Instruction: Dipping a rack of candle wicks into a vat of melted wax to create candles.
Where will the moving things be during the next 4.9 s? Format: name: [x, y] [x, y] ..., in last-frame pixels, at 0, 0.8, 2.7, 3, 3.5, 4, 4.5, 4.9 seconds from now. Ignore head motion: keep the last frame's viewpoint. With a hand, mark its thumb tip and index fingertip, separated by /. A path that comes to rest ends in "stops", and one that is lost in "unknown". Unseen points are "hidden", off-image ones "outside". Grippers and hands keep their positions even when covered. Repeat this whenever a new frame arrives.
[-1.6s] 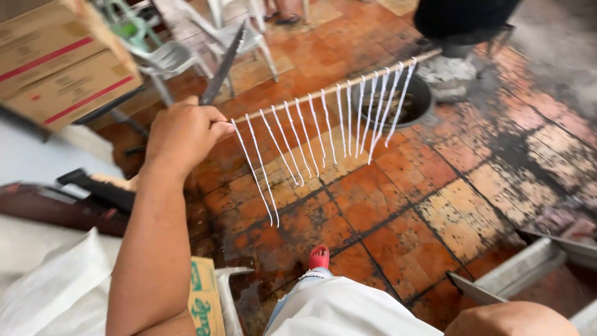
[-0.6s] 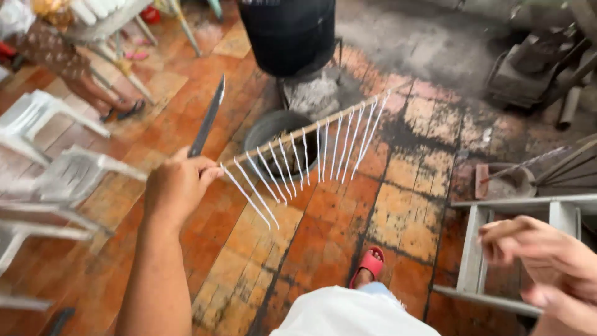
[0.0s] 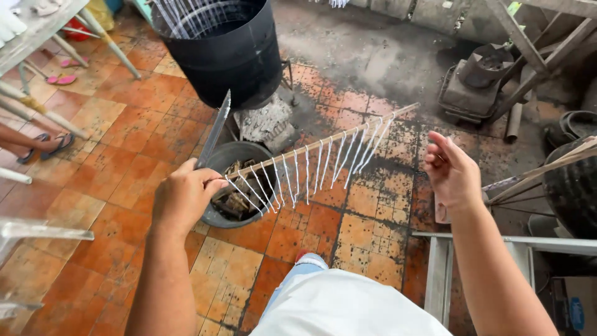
long kitchen knife: [214, 136] outside outside outside outside outside outside outside
wooden stick with white wicks: [317, 157] [367, 50] outside outside outside outside outside outside
left hand: [224, 183]/[222, 183] [295, 30]/[289, 21] outside outside outside outside outside outside
right hand: [444, 141]/[432, 137] [458, 47]/[449, 50] outside outside outside outside stops

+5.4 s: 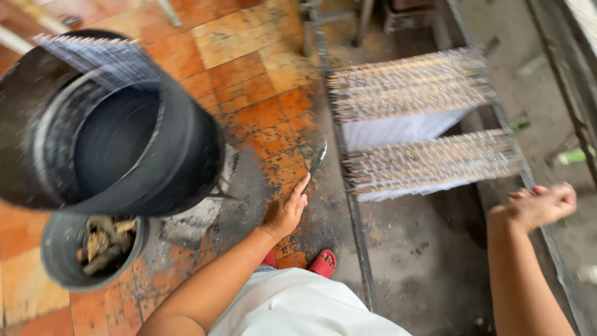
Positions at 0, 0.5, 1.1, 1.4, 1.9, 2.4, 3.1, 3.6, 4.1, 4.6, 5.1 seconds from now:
long kitchen knife: [315, 165] [113, 192] outside outside outside outside outside outside outside outside outside
wooden stick with white wicks: [98, 51] [98, 51] [98, 51] [98, 51] [117, 72] [80, 79] outside outside outside outside outside
left hand: [305, 199]/[307, 175] [128, 214]/[127, 204] outside outside [8, 34]/[12, 39] outside outside outside outside outside outside
right hand: [559, 195]/[558, 190] [299, 169]/[296, 168] [95, 135]/[90, 123] [101, 55]/[99, 40] [121, 48]/[114, 36] [95, 47]/[80, 38] outside outside outside outside outside

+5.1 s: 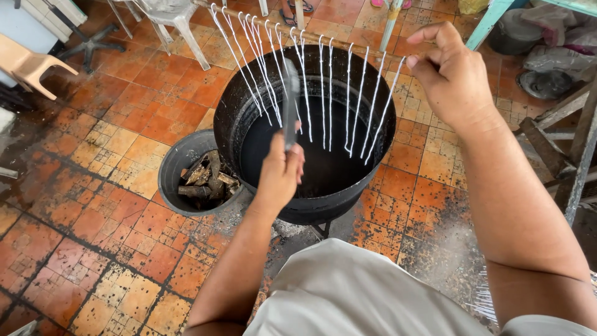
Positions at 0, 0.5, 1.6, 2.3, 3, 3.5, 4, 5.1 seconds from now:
long kitchen knife: [290, 107] [327, 140] [304, 95] [297, 100] [281, 115] [296, 120] [293, 119] [422, 200]
wooden stick with white wicks: [308, 58] [296, 51] [300, 84] [302, 91] [304, 92] [309, 93] [303, 83] hidden
left hand: [297, 148]/[298, 124] [309, 170]/[317, 141] [284, 139]/[289, 102] [279, 146]/[282, 108] [263, 152]/[268, 119] [280, 150]/[286, 123] [279, 149]/[285, 123] [352, 224]/[388, 201]
right hand: [413, 59]/[413, 45] [406, 48]/[404, 34] [397, 84]/[396, 79] [404, 93]/[402, 85] [408, 93]/[408, 86] [411, 84]/[414, 81] [404, 74]/[404, 76] unknown

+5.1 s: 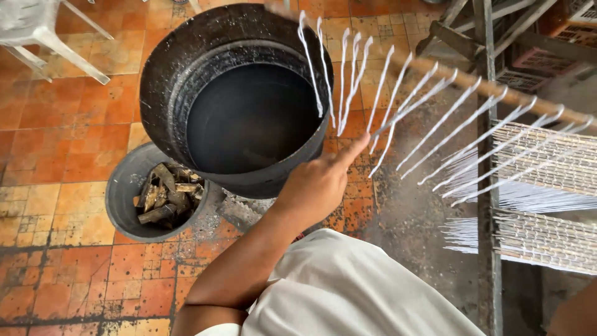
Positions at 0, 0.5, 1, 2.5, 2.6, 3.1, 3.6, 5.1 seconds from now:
long kitchen knife: [396, 117] [374, 193] [356, 201] [325, 244] [323, 226] [374, 193] [397, 186] [340, 104]
wooden stick with white wicks: hidden [387, 182] [363, 187] [366, 187] [364, 186] [381, 172] [405, 164] [432, 115]
left hand: [341, 167]/[367, 130] [353, 222]/[367, 198] [342, 225]/[350, 203] [316, 256]/[323, 244] [316, 249]/[320, 229] [351, 234]/[361, 203] [369, 227]/[383, 196] [305, 166]/[320, 121]

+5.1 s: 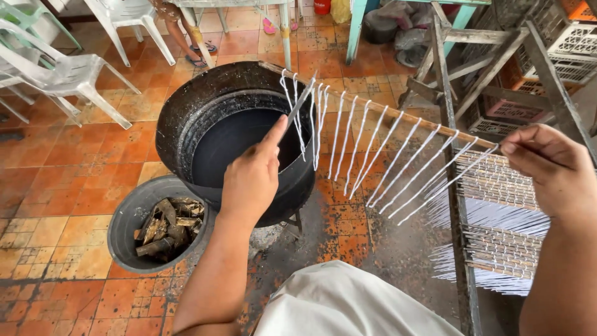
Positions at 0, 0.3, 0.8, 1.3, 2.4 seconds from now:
long kitchen knife: [297, 107] [281, 100] [243, 70] [280, 53] [338, 70]
wooden stick with white wicks: [378, 126] [382, 124] [390, 122] [390, 126] [396, 130]
left hand: [273, 156]/[281, 118] [259, 149]/[267, 110] [255, 111]/[255, 103] [305, 85]/[299, 75] [329, 109]/[333, 86]
right hand: [507, 147]/[505, 144] [520, 150]/[518, 151] [531, 155]/[529, 161] [536, 164]/[539, 178] [550, 167]/[545, 172]

